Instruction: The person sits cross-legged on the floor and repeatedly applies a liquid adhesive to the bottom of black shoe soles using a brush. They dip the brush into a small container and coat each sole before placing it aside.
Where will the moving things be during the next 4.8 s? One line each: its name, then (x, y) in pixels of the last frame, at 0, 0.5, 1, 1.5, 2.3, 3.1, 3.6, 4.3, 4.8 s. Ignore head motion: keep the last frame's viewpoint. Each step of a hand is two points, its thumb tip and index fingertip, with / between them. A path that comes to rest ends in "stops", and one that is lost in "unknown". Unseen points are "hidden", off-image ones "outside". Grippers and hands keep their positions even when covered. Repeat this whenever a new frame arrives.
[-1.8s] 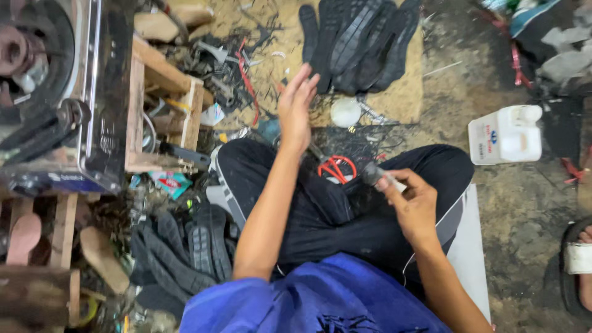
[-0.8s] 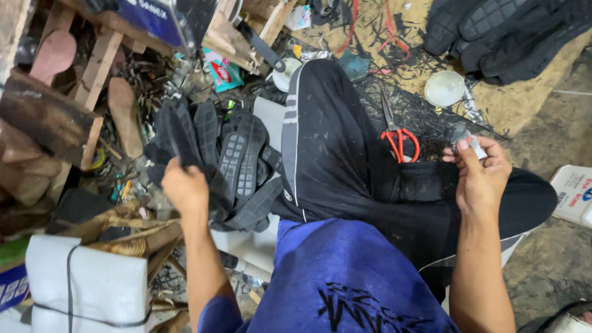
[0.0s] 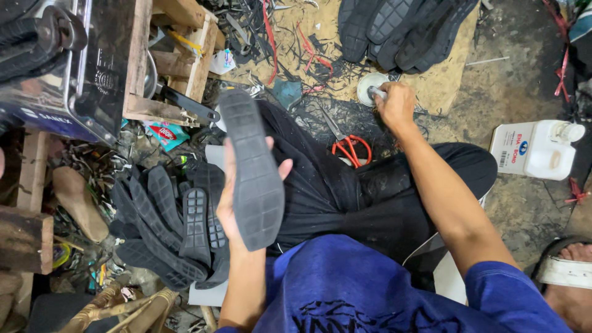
small glue brush: (377, 93) (373, 126) (327, 183) (335, 181) (353, 151) (321, 193) (322, 197) (322, 201) (394, 114)
black rubber shoe sole: (252, 168) (329, 143) (338, 137) (327, 135) (343, 144) (328, 133) (330, 133) (320, 127) (301, 131)
left hand: (232, 180)/(231, 142) (313, 136)/(329, 110) (318, 134)/(335, 105) (309, 128)/(328, 97) (329, 136)/(347, 107) (310, 129)/(325, 100) (311, 121)/(328, 100) (301, 114)/(322, 89) (284, 114)/(310, 98)
right hand: (375, 95)/(380, 89) (369, 135)/(376, 127) (329, 186)/(332, 174) (332, 186)/(338, 178) (348, 157)/(351, 149) (328, 202)/(321, 188) (332, 207)/(323, 193) (328, 204)/(323, 193) (388, 126)/(388, 120)

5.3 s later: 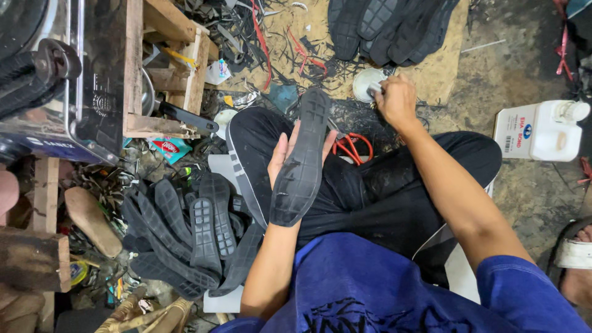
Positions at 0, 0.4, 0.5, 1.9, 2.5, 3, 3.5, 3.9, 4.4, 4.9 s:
small glue brush: (376, 90) (400, 98) (388, 120) (395, 127) (413, 111) (380, 157) (382, 151) (405, 126) (394, 162) (373, 194)
black rubber shoe sole: (302, 157) (328, 143) (335, 144) (342, 167) (339, 168) (336, 172) (334, 176) (334, 175) (326, 169) (324, 165)
left hand: (281, 135)/(304, 115) (291, 120)/(334, 96) (298, 121)/(344, 98) (296, 156)/(365, 130) (292, 162)/(361, 138) (292, 164)/(360, 141) (291, 170)/(361, 145) (284, 166)/(355, 141) (279, 163)/(346, 135) (277, 160)/(342, 136)
right hand: (373, 93)/(380, 90) (396, 109)/(397, 102) (386, 130)/(387, 120) (390, 142)/(393, 133) (410, 121)/(419, 112) (387, 171)/(386, 160) (394, 153)/(397, 142) (415, 138)/(423, 131) (406, 167)/(409, 157) (380, 200)/(383, 197)

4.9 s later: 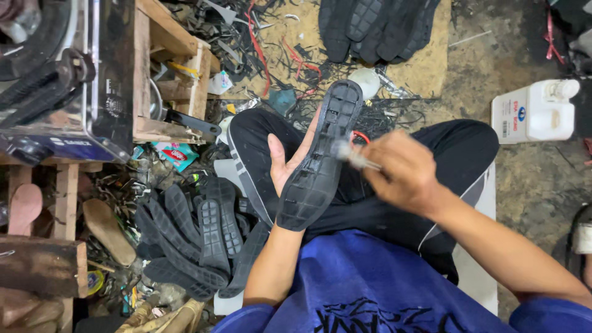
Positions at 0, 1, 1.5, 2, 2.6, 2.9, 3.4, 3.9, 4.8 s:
small glue brush: (355, 156) (344, 171) (342, 179) (327, 175) (369, 97) (367, 154) (437, 138) (413, 110) (379, 79)
black rubber shoe sole: (321, 155) (324, 116) (319, 112) (330, 114) (334, 144) (325, 142) (403, 21) stops
black rubber shoe sole: (173, 254) (173, 254) (173, 254) (173, 254) (173, 254) (173, 254) (173, 254) (173, 254) (264, 152)
left hand: (266, 135)/(324, 109) (278, 113)/(320, 88) (277, 109)/(308, 80) (275, 117)/(326, 91) (283, 134)/(340, 115) (300, 125)/(336, 112) (320, 91)/(319, 71) (173, 262)/(161, 259) (245, 181)/(246, 185)
right hand: (363, 163)/(364, 156) (352, 173)/(352, 165) (336, 192)/(343, 189) (344, 171)/(341, 162) (365, 122)/(366, 114) (368, 165)/(367, 157) (442, 143)/(438, 133) (421, 115)/(421, 117) (375, 78)/(382, 75)

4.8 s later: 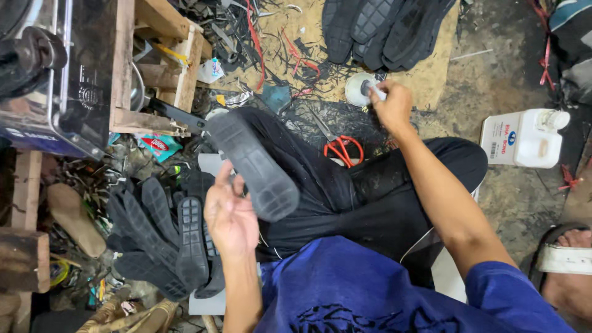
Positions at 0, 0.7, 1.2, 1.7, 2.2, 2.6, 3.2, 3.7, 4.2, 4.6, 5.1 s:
small glue brush: (374, 90) (374, 86) (362, 138) (354, 144) (335, 177) (319, 196) (350, 175) (323, 204) (360, 164) (378, 162) (370, 160)
black rubber shoe sole: (252, 165) (271, 163) (333, 133) (341, 137) (337, 131) (323, 127) (311, 123) (310, 126) (322, 141) (320, 161) (325, 171)
left hand: (229, 196)/(231, 199) (255, 162)/(271, 133) (318, 129)/(333, 94) (327, 127)/(339, 102) (316, 124)/(333, 93) (304, 115)/(317, 88) (289, 111)/(313, 88) (288, 119)/(310, 81) (300, 130)/(329, 97) (302, 137)/(331, 104) (312, 151)/(341, 114)
right hand: (370, 89)/(377, 86) (370, 85)/(376, 84) (358, 144)/(365, 132) (352, 152)/(358, 144) (334, 185)/(339, 172) (330, 200)/(330, 190) (349, 185)/(353, 178) (329, 206)/(334, 204) (359, 171)/(366, 166) (379, 164)/(392, 158) (369, 169)/(372, 161)

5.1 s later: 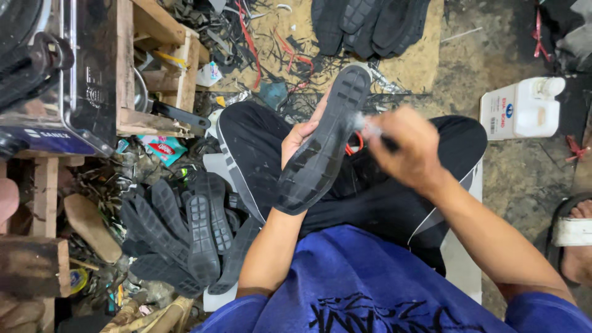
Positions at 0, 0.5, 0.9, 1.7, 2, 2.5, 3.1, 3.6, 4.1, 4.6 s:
small glue brush: (367, 127) (367, 122) (371, 114) (375, 91) (387, 104) (342, 137) (336, 143) (319, 190) (320, 186) (339, 157)
black rubber shoe sole: (324, 142) (316, 149) (315, 153) (322, 157) (317, 161) (327, 155) (328, 146) (321, 148) (324, 135) (318, 134)
left hand: (310, 124)/(336, 87) (300, 136)/(329, 93) (302, 143)/(329, 92) (309, 153)/(337, 104) (304, 153)/(328, 104) (294, 120)/(341, 101) (277, 115)/(336, 91) (280, 114)/(327, 99) (286, 117)/(326, 99) (273, 119)/(319, 97)
right hand: (367, 137)/(369, 126) (366, 127)/(371, 118) (376, 122)/(380, 110) (375, 101)/(384, 90) (385, 113)/(395, 104) (346, 147)/(350, 134) (337, 160)/(339, 150) (333, 191)/(333, 182) (332, 191)/(329, 182) (334, 183)/(332, 173)

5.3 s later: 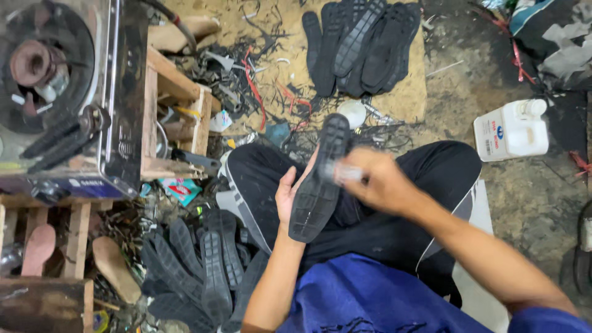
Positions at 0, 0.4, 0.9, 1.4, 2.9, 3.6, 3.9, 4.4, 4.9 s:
small glue brush: (340, 172) (388, 179) (404, 120) (384, 120) (372, 97) (347, 146) (333, 177) (334, 164) (337, 182)
black rubber shoe sole: (319, 180) (353, 61) (355, 42) stops
black rubber shoe sole: (215, 276) (215, 276) (215, 276) (215, 276) (309, 156) (339, 147) (339, 145) (337, 142) (314, 135)
left hand: (291, 167)/(323, 144) (309, 70)/(336, 63) (267, 204)/(248, 186) (188, 255)/(163, 267) (293, 149)/(306, 124) (324, 142)/(338, 118) (324, 143)/(338, 121) (317, 136)/(335, 114) (298, 128)/(313, 111)
right hand: (344, 182)/(343, 170) (387, 182)/(386, 175) (400, 123)/(407, 119) (382, 119)/(386, 116) (369, 99)/(371, 99) (344, 155)/(349, 145) (336, 179)/(339, 167) (335, 180)/(336, 170) (339, 188)/(340, 178)

